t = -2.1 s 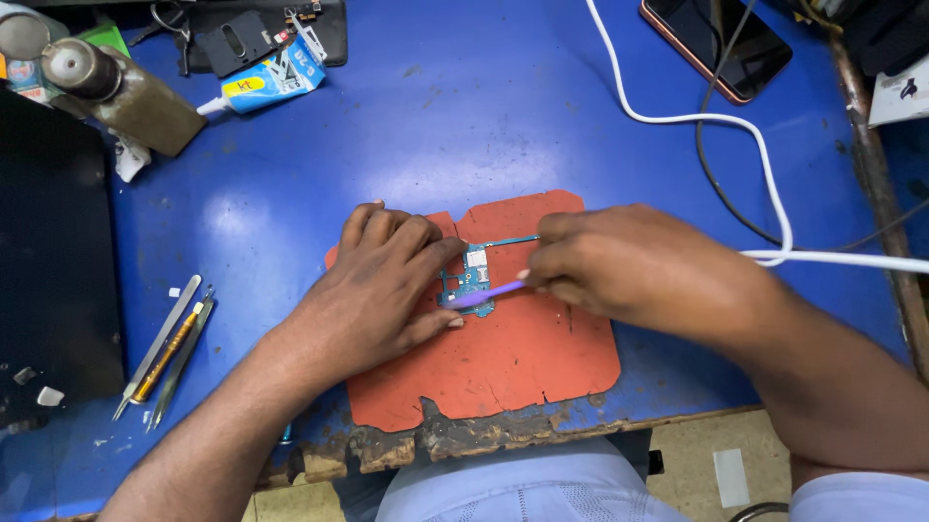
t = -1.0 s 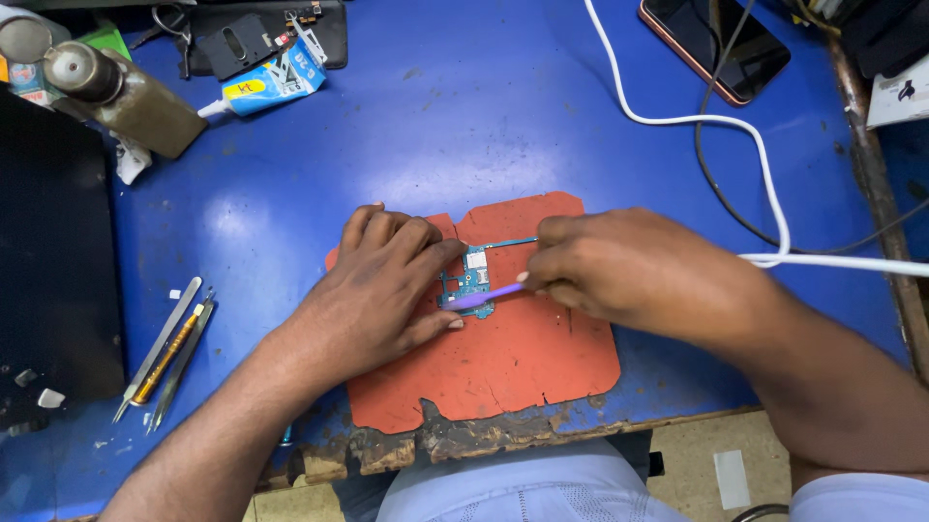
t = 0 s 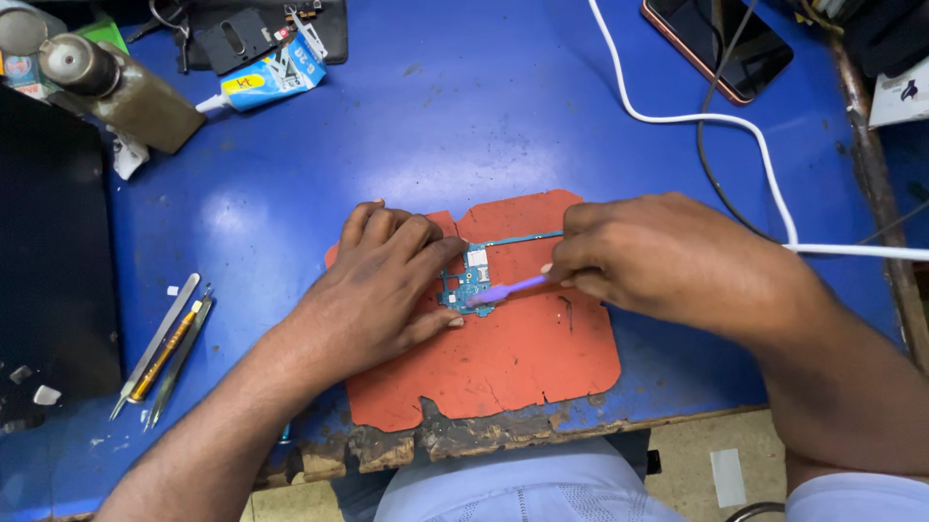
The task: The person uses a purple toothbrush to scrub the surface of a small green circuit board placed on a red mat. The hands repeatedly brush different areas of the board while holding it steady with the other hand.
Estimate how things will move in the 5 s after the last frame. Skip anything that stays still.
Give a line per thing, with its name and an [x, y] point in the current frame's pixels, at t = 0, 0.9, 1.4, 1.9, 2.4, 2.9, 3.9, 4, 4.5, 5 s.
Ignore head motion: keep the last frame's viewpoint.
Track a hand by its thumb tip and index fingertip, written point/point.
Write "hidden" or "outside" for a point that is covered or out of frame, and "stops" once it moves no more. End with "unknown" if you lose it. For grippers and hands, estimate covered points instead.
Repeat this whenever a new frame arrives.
purple toothbrush: [512, 287] [474, 290] [501, 279] [471, 287] [498, 280] [477, 282] [490, 279] [469, 285] [488, 282] [498, 278]
right hand: [557, 295]/[538, 283] [555, 297]/[526, 281] [552, 290]/[536, 277] [547, 295]/[523, 284] [550, 288]/[527, 274] [540, 287]/[523, 278] [552, 286]/[533, 277] [540, 291]/[518, 281] [550, 290]/[531, 278] [553, 288]/[535, 275]

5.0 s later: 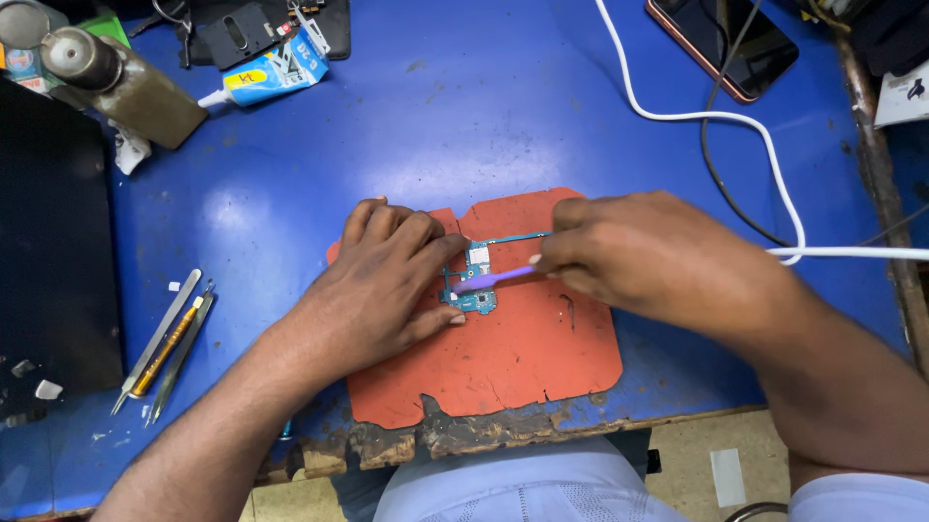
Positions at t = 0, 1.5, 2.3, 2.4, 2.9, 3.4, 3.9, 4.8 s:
purple toothbrush: [501, 277] [475, 283] [471, 284] [496, 280] [490, 281] [476, 283] [502, 276] [469, 284]
right hand: [556, 287]/[537, 274] [538, 287]/[520, 274] [545, 292]/[522, 280] [560, 289]/[536, 277] [544, 288]/[520, 276] [541, 288]/[515, 275] [556, 287]/[541, 273] [542, 293]/[513, 279]

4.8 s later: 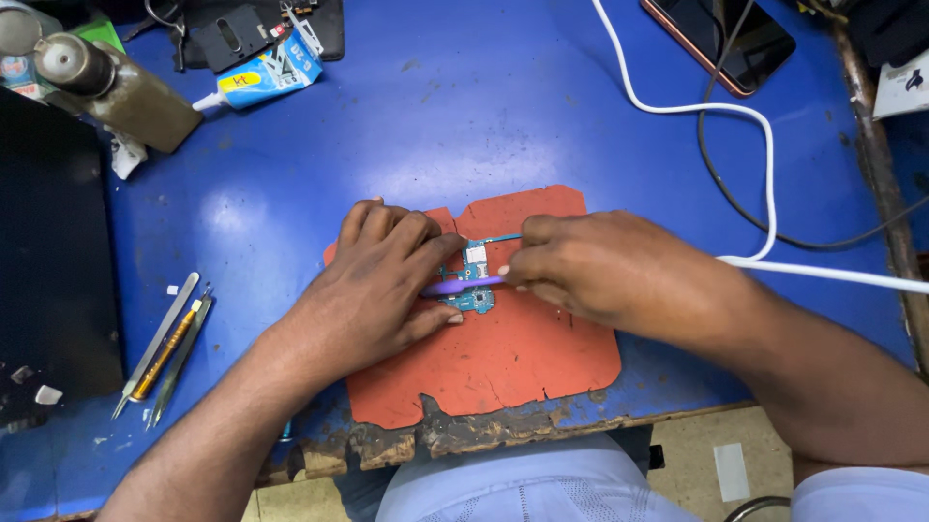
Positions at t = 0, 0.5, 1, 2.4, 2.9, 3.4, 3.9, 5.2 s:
purple toothbrush: [467, 284] [502, 273] [470, 278] [476, 262] [498, 253] [484, 250] [490, 254] [479, 264]
right hand: [540, 293]/[511, 279] [553, 285]/[538, 271] [539, 285]/[517, 275] [543, 267]/[509, 251] [563, 265]/[547, 253] [546, 262]/[529, 248] [545, 264]/[531, 250] [553, 268]/[527, 257]

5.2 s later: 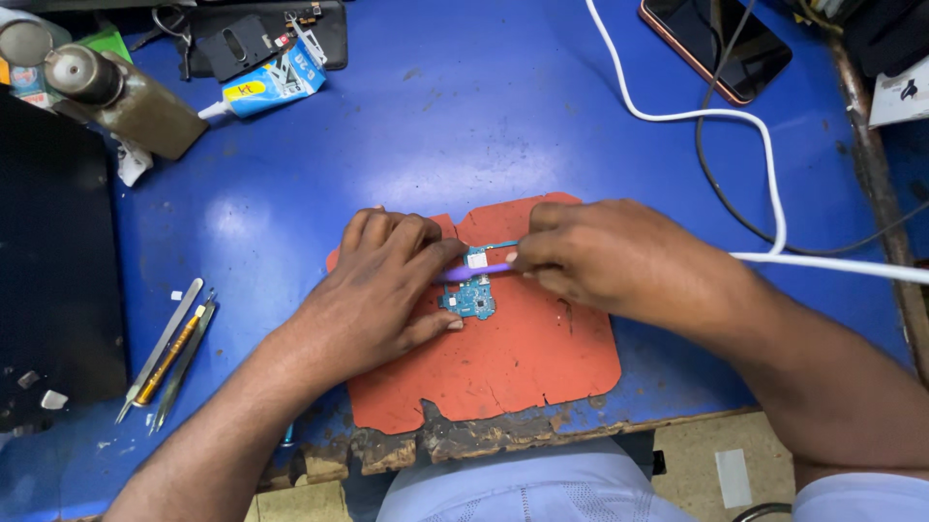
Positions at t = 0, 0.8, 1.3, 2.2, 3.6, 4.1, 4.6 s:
purple toothbrush: [479, 270] [497, 276] [498, 278] [501, 284] [499, 292] [492, 289] [483, 294]
right hand: [553, 274]/[527, 263] [564, 281]/[535, 264] [545, 285]/[524, 269] [556, 291]/[533, 278] [556, 297]/[532, 283] [549, 290]/[519, 277] [552, 295]/[527, 283]

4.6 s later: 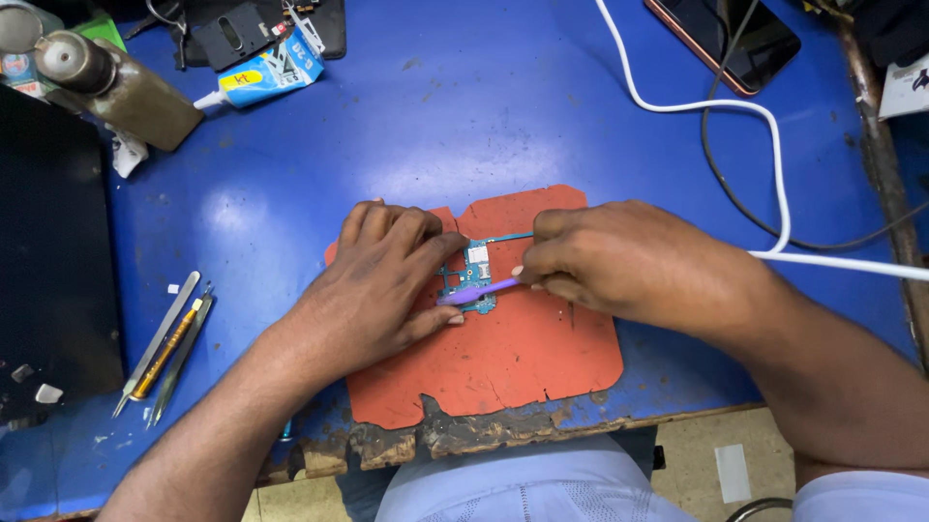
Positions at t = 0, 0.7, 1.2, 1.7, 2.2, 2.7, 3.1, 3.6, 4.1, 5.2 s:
purple toothbrush: [483, 290] [486, 289] [486, 289] [500, 285] [469, 278] [500, 264] [495, 271] [475, 284] [511, 279] [498, 279]
right hand: [554, 291]/[529, 279] [557, 292]/[532, 278] [554, 295]/[529, 285] [558, 293]/[536, 283] [534, 287]/[517, 278] [550, 277]/[529, 259] [554, 281]/[538, 267] [554, 290]/[519, 278] [549, 289]/[529, 270] [561, 284]/[540, 271]

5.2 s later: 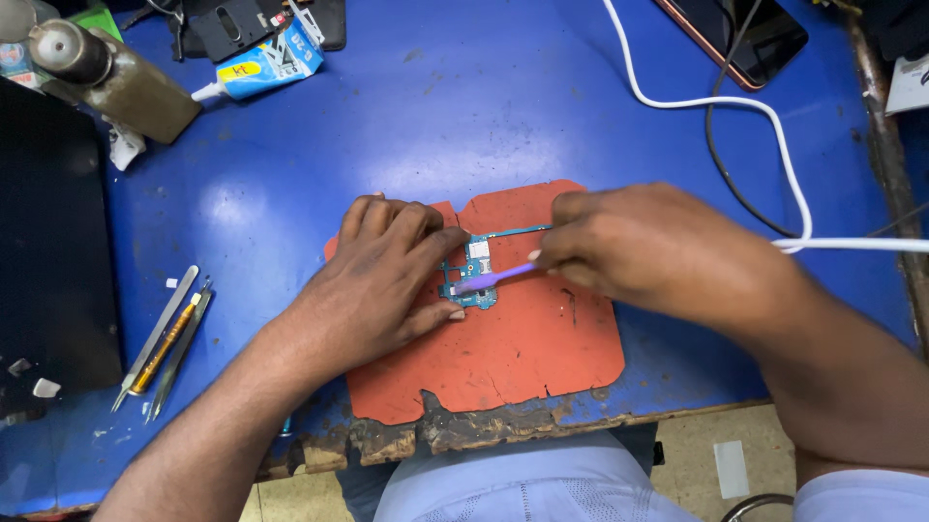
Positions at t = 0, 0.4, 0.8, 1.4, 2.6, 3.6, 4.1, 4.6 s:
purple toothbrush: [499, 276] [485, 284] [468, 285] [472, 278] [494, 286] stops
right hand: [563, 280]/[541, 267] [554, 285]/[522, 271] [549, 291]/[519, 280] [537, 284]/[518, 273] [551, 296]/[533, 282] stops

